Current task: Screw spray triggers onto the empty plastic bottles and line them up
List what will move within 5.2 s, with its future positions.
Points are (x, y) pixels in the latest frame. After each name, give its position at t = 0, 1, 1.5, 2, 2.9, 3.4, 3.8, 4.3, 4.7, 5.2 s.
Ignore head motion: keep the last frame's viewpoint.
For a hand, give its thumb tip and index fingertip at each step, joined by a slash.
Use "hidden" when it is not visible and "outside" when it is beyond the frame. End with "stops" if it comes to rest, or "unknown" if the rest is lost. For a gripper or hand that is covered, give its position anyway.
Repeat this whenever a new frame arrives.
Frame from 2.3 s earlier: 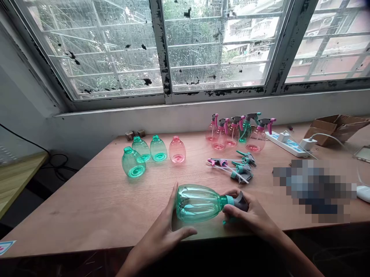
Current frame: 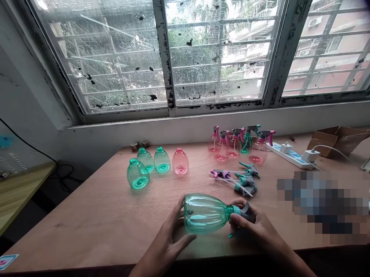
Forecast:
left hand: (194, 235)/(184, 195) (195, 237)/(185, 196) (196, 240)/(186, 198) (195, 239)/(186, 198) (198, 243)/(186, 198) (196, 242)/(184, 198) (197, 244)/(184, 197) (196, 245)/(182, 196) (193, 236)/(183, 197) (193, 242)/(182, 197)

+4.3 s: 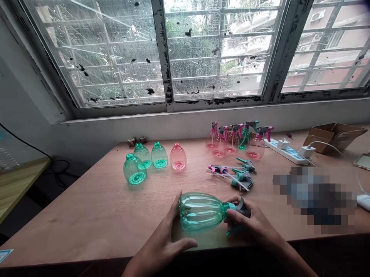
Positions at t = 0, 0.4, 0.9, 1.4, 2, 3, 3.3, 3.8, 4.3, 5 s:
left hand: (192, 239)/(179, 191) (189, 230)/(180, 193) (190, 236)/(179, 193) (192, 237)/(180, 191) (191, 234)/(183, 193) (189, 232)/(180, 193) (189, 233)/(181, 194) (190, 235)/(181, 193) (190, 232)/(181, 193) (188, 226)/(184, 195)

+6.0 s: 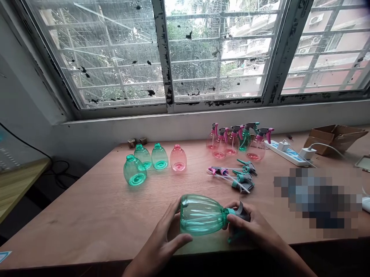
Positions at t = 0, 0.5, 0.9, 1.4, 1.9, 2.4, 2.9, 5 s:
green plastic bottle: (203, 215) (204, 214) (203, 215) (206, 218) (205, 218) (209, 227) hidden (227, 153)
gray and teal spray trigger: (239, 212) (240, 212) (239, 212) (241, 213) (239, 213) (245, 219) hidden (229, 135)
green plastic bottle: (135, 171) (135, 171) (135, 171) (135, 171) (135, 171) (135, 171) (135, 171) (184, 214)
left hand: (190, 235)/(183, 197) (191, 234)/(184, 196) (190, 234)/(183, 196) (191, 241)/(185, 198) (194, 242)/(186, 199) (198, 253)/(188, 208) (187, 229)/(176, 194) (194, 230)/(175, 189)
right hand: (225, 215)/(224, 215) (225, 214)/(225, 213) (226, 214)/(225, 213) (227, 214)/(227, 212) (225, 210)/(226, 213) (232, 213)/(232, 218) unknown

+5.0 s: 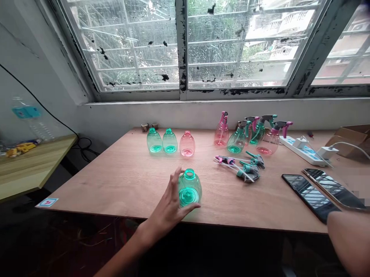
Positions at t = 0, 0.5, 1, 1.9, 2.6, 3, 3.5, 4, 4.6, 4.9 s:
green plastic bottle: (189, 189) (191, 186) (194, 189) (190, 185) (200, 193) (204, 198) (206, 200) (206, 197) (208, 194) (209, 196)
gray and teal spray trigger: (257, 160) (257, 160) (257, 160) (253, 178) (255, 197) (244, 196) stops
left hand: (196, 204)/(182, 168) (197, 201)/(187, 175) (195, 202)/(186, 169) (189, 197)/(182, 173) (191, 210)/(191, 177) (194, 215)/(198, 183) (199, 226)/(190, 177) (198, 225)/(189, 175) (193, 212)/(189, 176) (193, 215)/(190, 178)

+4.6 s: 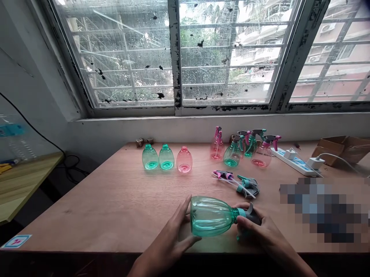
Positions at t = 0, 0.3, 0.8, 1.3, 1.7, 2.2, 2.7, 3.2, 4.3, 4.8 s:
green plastic bottle: (213, 216) (214, 219) (214, 218) (214, 222) stops
left hand: (197, 239)/(191, 196) (198, 244)/(192, 199) (199, 246)/(189, 195) (202, 255)/(190, 195) (201, 255)/(192, 196) (201, 261)/(192, 197) (203, 256)/(198, 201) (200, 259)/(192, 199) (199, 251)/(191, 197) (199, 254)/(191, 197)

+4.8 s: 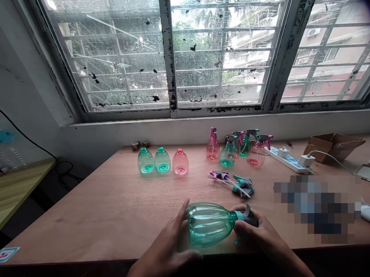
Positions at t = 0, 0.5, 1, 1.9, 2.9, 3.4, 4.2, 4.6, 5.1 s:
left hand: (195, 257)/(187, 199) (197, 258)/(187, 199) (198, 261)/(190, 203) (197, 258)/(188, 200) (196, 246)/(187, 199) (198, 253)/(186, 198) (195, 247)/(186, 199) (198, 251)/(187, 200) (195, 249)/(189, 201)

